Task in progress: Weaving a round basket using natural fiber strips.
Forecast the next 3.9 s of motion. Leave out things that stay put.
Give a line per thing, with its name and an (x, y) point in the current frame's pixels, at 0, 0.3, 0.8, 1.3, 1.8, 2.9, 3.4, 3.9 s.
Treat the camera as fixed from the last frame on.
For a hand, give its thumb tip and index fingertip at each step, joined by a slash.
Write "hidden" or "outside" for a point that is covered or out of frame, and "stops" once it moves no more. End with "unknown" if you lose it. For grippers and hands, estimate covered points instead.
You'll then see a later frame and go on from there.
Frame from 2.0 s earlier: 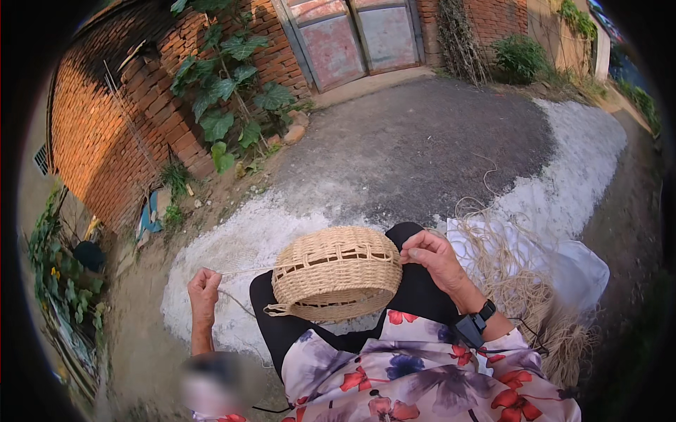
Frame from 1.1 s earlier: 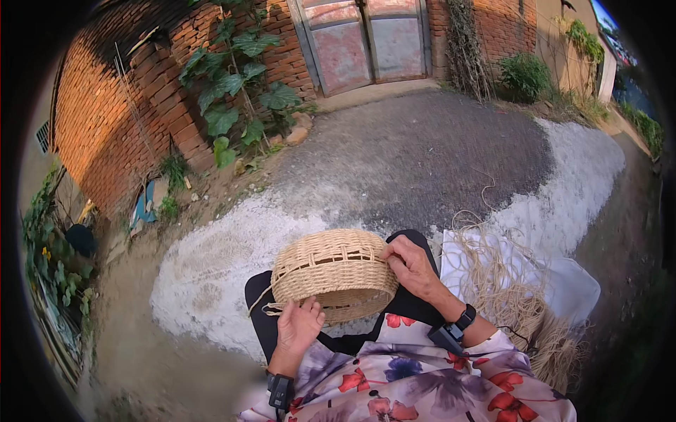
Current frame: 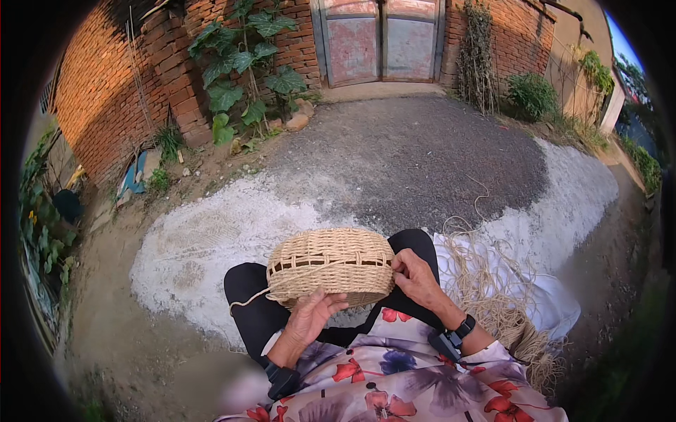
long fiber weaving strand: (260, 293) (282, 295) (283, 296) (282, 295) (273, 292) (259, 300) (353, 320) (305, 293)
left hand: (319, 290)/(330, 284) (336, 295)/(345, 288) (342, 296)/(351, 289) (344, 297)/(352, 291) (343, 298)/(349, 290) (332, 258)/(350, 253) (341, 264)/(354, 259) (346, 277)/(352, 265)
right hand: (398, 277)/(398, 270) (405, 276)/(404, 272) (399, 280)/(398, 276) (394, 285)/(392, 277) (384, 276)/(382, 269) (335, 270)/(334, 262) (375, 257)/(376, 256) (373, 260)/(376, 259)

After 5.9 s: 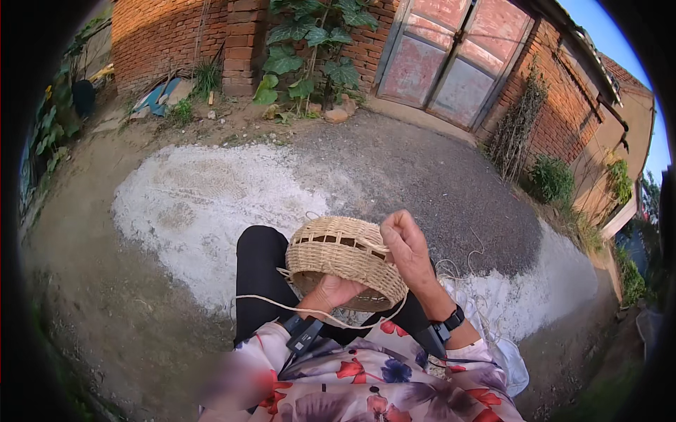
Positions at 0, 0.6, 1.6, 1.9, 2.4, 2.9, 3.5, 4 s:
round woven basket: (344, 262) (347, 262) (342, 265) (343, 265) (343, 264) (340, 262) (364, 264) (366, 263)
long fiber weaving strand: (327, 316) (330, 313) (326, 312) (326, 311) (326, 309) (329, 315) (344, 322) (362, 313)
left hand: (344, 251)/(372, 247) (350, 257)/(375, 252) (340, 250)/(357, 245) (340, 249)/(358, 244) (343, 247)/(363, 245) (355, 259)/(373, 259) (295, 290)/(297, 286) (342, 222)/(336, 230)
right hand: (381, 225)/(384, 230) (395, 268)/(397, 264) (380, 253)/(381, 249) (377, 251)/(378, 249) (376, 250)/(377, 247) (373, 257)/(373, 251) (414, 238)/(419, 236) (416, 288)/(420, 293)

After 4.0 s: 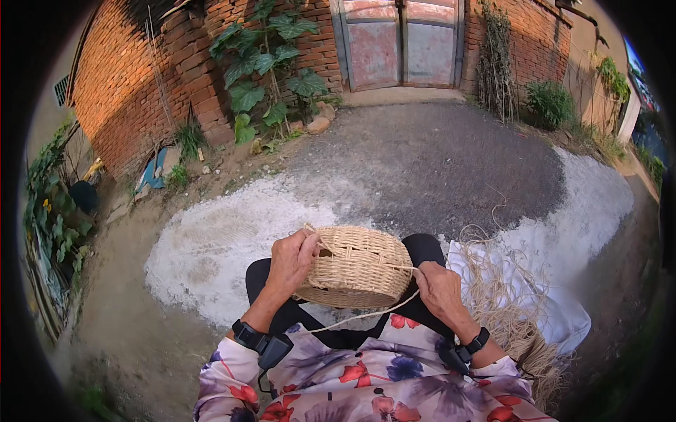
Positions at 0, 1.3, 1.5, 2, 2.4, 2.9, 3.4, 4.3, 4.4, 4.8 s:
long fiber weaving strand: (364, 315) (288, 245) (297, 243) (274, 234) (328, 251) (289, 303) (291, 241) (262, 261) (272, 291) (302, 279)
left hand: (314, 237)/(315, 245) (277, 243)/(273, 243) (276, 234)/(272, 229) (252, 233)/(248, 233) (320, 253)/(319, 247) (227, 245)/(224, 233) (261, 238)/(258, 239) (232, 247)/(232, 252) (257, 277)/(258, 281) (302, 279)/(306, 278)
right hand: (417, 274)/(425, 278) (383, 234)/(380, 239) (386, 236)/(382, 242) (387, 237)/(382, 242) (386, 238)/(382, 241) (390, 237)/(385, 242) (389, 239)/(384, 241) (393, 234)/(384, 238) (393, 234)/(383, 237) (390, 250)/(389, 237)

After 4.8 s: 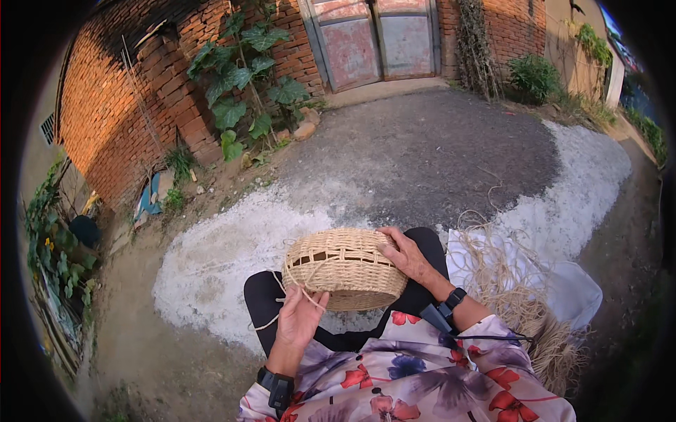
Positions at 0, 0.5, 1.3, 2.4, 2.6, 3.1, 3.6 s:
round woven basket: (345, 268) (344, 272) (342, 272) (332, 275) (332, 275) (339, 273) (333, 275)
long fiber weaving strand: (301, 285) (317, 292) (322, 293) (336, 277) (316, 259) (376, 215) (368, 241)
left hand: (298, 286)/(302, 284) (321, 293)/(323, 291) (313, 323)/(311, 325) (291, 282)/(289, 272) (263, 249)/(261, 245) (320, 313)/(321, 312) (341, 274)/(351, 266)
right hand: (382, 246)/(381, 233) (407, 284)/(407, 279) (399, 281)/(394, 275) (378, 230)/(357, 233) (392, 232)/(378, 236) (403, 260)/(403, 259) (387, 270)/(390, 270)

